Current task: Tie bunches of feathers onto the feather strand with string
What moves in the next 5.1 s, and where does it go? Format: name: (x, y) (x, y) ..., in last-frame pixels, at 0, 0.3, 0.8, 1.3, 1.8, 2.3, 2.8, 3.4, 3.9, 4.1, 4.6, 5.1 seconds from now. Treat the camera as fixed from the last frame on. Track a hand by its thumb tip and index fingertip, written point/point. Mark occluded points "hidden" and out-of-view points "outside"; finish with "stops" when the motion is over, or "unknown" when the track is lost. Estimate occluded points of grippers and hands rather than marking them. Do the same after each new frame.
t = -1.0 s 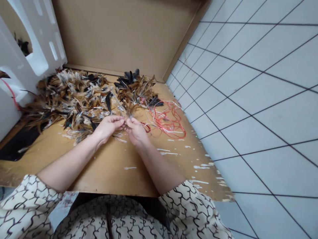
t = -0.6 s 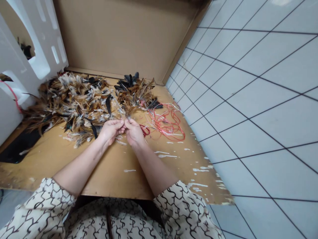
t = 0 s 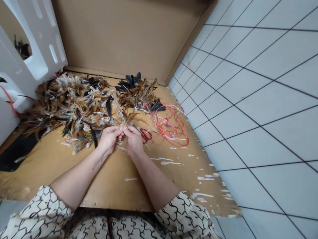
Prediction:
small brown feather bunch: (128, 119) (128, 119) (130, 122) (130, 122) (129, 123) (126, 124) (122, 120) stops
tangle of red and white string: (170, 125) (170, 125) (170, 125) (170, 125) (170, 125) (170, 125) (170, 125) (176, 125) (175, 127) (174, 127) (175, 126) (172, 121)
left hand: (127, 126)/(123, 132) (127, 126)/(122, 133) (129, 131)/(125, 134) (130, 132)/(126, 134) (128, 132)/(123, 135) (124, 130)/(121, 131) (119, 126)/(117, 127) stops
right hand: (121, 126)/(122, 130) (120, 125)/(120, 128) (122, 127)/(126, 132) (122, 128)/(125, 131) (120, 128)/(124, 133) (140, 118)/(142, 120) (153, 126)/(150, 126) (157, 128)/(158, 127) (144, 129)/(142, 128) (142, 129)/(140, 131) (159, 126)/(158, 128) (170, 121)/(168, 120)

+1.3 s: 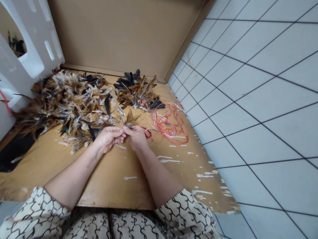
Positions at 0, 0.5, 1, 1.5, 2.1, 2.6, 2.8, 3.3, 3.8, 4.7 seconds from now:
small brown feather bunch: (129, 120) (128, 122) (124, 122) (121, 118) stops
left hand: (129, 131)/(125, 132) (127, 131)/(122, 134) (123, 128)/(120, 130) (118, 125)/(116, 125) stops
right hand: (120, 126)/(124, 129) (119, 127)/(123, 131) (139, 116)/(141, 118) (153, 124)/(149, 124) (156, 126)/(157, 125) (143, 127)/(142, 126) (141, 127)/(140, 129) (158, 124)/(158, 126) (169, 118)/(168, 118) (164, 122)/(159, 118)

